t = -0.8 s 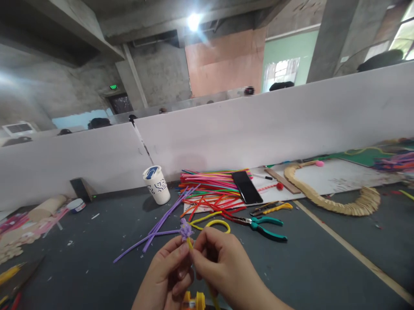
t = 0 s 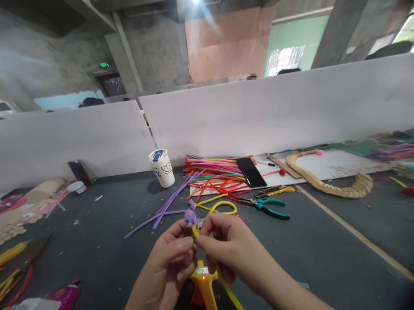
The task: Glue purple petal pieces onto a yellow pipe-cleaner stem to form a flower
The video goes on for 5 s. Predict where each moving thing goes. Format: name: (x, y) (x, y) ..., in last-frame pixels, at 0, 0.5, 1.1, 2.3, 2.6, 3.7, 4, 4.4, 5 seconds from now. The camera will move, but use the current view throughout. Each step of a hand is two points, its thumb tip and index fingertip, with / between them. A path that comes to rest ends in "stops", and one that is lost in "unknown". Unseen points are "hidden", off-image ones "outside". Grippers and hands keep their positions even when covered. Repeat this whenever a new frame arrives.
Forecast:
purple pipe-cleaner flower with yellow stem: (191, 219) (191, 220) (186, 223) (191, 230) (192, 228) (191, 232) stops
left hand: (197, 235)/(196, 227) (198, 226)/(196, 233) (194, 231)/(192, 235) (199, 239)/(190, 244) (197, 237)/(197, 241) (198, 238)/(195, 240) (198, 238)/(195, 247) (197, 244)/(196, 252) (196, 243)/(197, 252)
right hand: (196, 240)/(202, 242) (197, 241)/(204, 246) (195, 238)/(197, 249) (198, 235)/(194, 241) (205, 227)/(199, 229) (199, 233)/(194, 236) (196, 236)/(195, 242) (198, 235)/(196, 247) (197, 235)/(195, 245)

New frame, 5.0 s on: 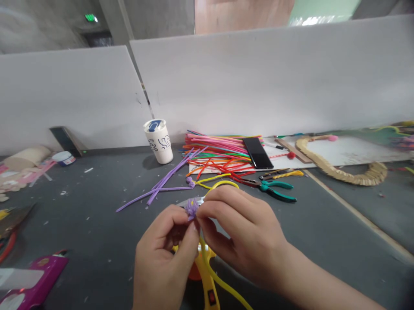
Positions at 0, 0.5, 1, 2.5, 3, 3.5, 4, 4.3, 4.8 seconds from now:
purple pipe-cleaner flower with yellow stem: (193, 208) (192, 208) (178, 201) (189, 196) (196, 199) (204, 194) (206, 197) stops
left hand: (198, 221)/(200, 231) (199, 220)/(201, 232) (189, 209)/(184, 212) (197, 219)/(184, 164) (200, 215)/(214, 189) (222, 197)/(210, 185) (221, 193)/(209, 185) (214, 195)/(210, 189) (214, 198)/(209, 193)
right hand: (202, 212)/(198, 224) (203, 212)/(199, 226) (212, 206)/(208, 215) (193, 220)/(197, 234) (238, 208)/(232, 226) (215, 209)/(215, 214) (213, 206)/(217, 208) (212, 203)/(213, 206) (214, 203)/(213, 206)

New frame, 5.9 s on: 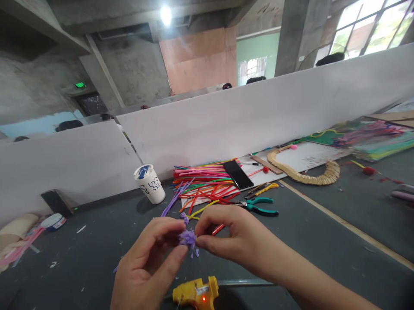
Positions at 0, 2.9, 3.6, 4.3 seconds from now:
purple pipe-cleaner flower with yellow stem: (188, 239) (185, 248) (188, 212) (184, 220)
right hand: (195, 241)/(194, 243) (179, 251)/(184, 258) (193, 223)/(197, 223) (191, 230)/(198, 233)

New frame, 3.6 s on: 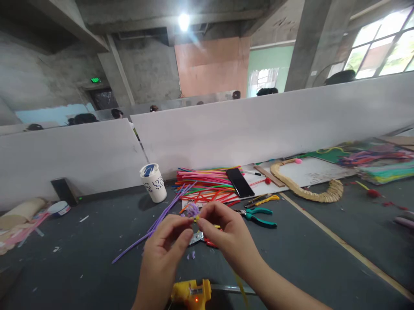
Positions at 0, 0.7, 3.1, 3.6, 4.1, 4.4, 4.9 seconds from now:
purple pipe-cleaner flower with yellow stem: (192, 213) (189, 220) (196, 232) (171, 214) (176, 243) (179, 266) outside
left hand: (188, 226)/(192, 233) (197, 222)/(192, 224) unknown
right hand: (197, 224)/(200, 224) (195, 230)/(201, 233) (207, 243)/(195, 250) (195, 234)/(200, 236) (192, 253)/(201, 252) (198, 276)/(208, 285) outside

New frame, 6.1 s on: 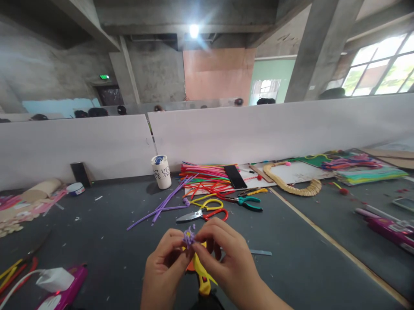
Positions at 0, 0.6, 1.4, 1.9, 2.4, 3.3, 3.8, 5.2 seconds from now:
purple pipe-cleaner flower with yellow stem: (189, 239) (184, 231) (189, 228) (195, 221) (192, 227) (193, 231) (194, 233) (193, 240)
left hand: (195, 246)/(194, 249) (187, 231)/(188, 238) (191, 232)/(193, 219) (180, 217)/(181, 221) (185, 223)/(187, 226) (182, 229)/(190, 225) (183, 230)/(190, 230) (180, 232)/(183, 240)
right hand: (196, 243)/(194, 247) (195, 231)/(199, 237) (196, 241)/(198, 243) (196, 226)/(200, 235) (195, 233)/(198, 240) (197, 235)/(196, 242) (199, 233)/(197, 241) (197, 241)/(197, 251)

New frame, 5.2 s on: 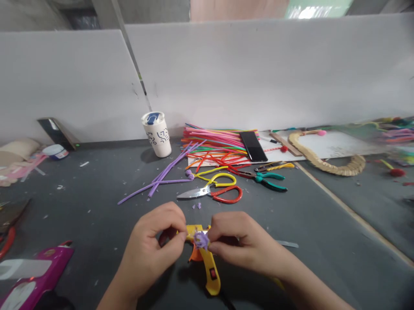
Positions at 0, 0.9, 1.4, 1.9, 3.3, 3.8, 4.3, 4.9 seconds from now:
purple pipe-cleaner flower with yellow stem: (201, 239) (220, 197) (233, 194) (238, 193) (203, 215) (207, 219) (207, 221) (182, 199)
left hand: (181, 229)/(185, 245) (194, 213)/(195, 207) (193, 210)/(184, 234) (180, 204)/(179, 223) (215, 227)/(213, 223) (222, 231)/(210, 225) (223, 231)/(209, 229) (200, 210)/(193, 216)
right hand: (207, 243)/(206, 257) (220, 208)/(216, 218) (212, 218)/(211, 214) (217, 213)/(211, 209) (207, 228)/(210, 249) (218, 228)/(215, 230) (218, 227)/(223, 241) (198, 244)/(198, 245)

